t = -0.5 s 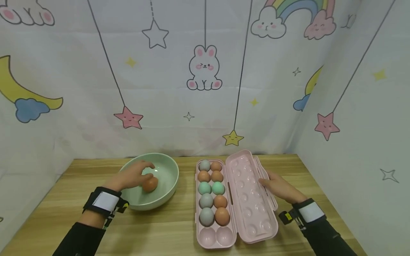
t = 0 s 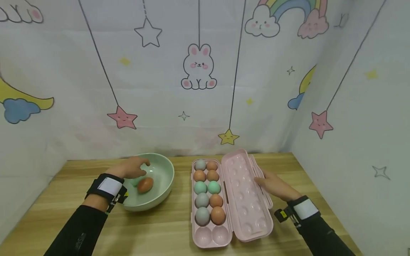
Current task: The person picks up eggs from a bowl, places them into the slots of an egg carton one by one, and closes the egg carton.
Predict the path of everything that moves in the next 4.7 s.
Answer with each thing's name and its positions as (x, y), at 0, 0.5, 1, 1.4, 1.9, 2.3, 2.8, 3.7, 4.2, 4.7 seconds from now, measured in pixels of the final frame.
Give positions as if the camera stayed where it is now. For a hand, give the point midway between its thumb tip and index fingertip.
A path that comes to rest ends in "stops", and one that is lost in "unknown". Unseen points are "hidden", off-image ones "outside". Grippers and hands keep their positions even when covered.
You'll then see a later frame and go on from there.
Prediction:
mint green egg: (136, 181) (141, 179) (145, 177) (150, 176) (157, 176) (163, 175) (186, 205) (203, 230) (204, 234) (206, 238)
left hand: (146, 170) (143, 173) (144, 178) (146, 173) (154, 170) (167, 178) (188, 206) (204, 238) stops

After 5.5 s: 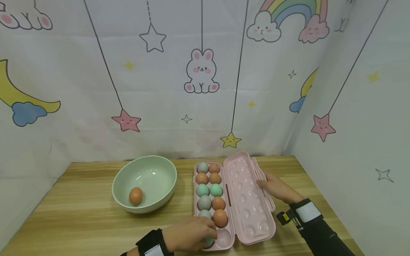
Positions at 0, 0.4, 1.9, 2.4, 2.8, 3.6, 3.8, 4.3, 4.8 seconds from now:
brown egg: (136, 196) (136, 196) (157, 190) (157, 189) (154, 187) (153, 184) (153, 181) (162, 181) (178, 188)
left hand: (208, 241) (194, 207) (160, 189) (161, 191) (157, 188) (158, 185) (159, 180) (167, 179) (183, 186)

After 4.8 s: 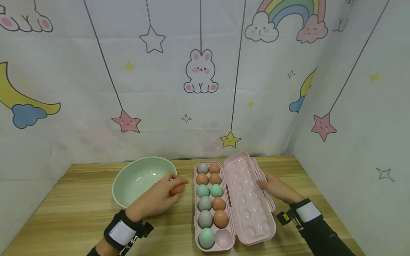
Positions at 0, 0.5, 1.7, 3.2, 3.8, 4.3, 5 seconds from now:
brown egg: (177, 188) (201, 210) hidden (220, 235) stops
pink plastic egg carton: (231, 203) (231, 203) (231, 203) (231, 203) (231, 203) (229, 200) (218, 200)
left hand: (182, 186) (203, 213) (220, 237) (218, 202) (191, 190) stops
right hand: (251, 173) (251, 173) (250, 173) (250, 172) (249, 172) (250, 167) (229, 176)

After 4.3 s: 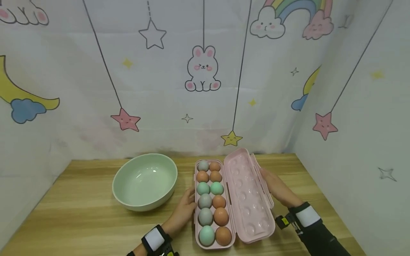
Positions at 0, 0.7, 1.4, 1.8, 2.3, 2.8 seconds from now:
pink plastic egg carton: (231, 200) (220, 201) (211, 203) stops
left hand: (194, 193) (194, 192) (191, 187) (193, 192) (192, 186) (195, 185)
right hand: (253, 166) (232, 176) (208, 199) (206, 202) (215, 186) (215, 180)

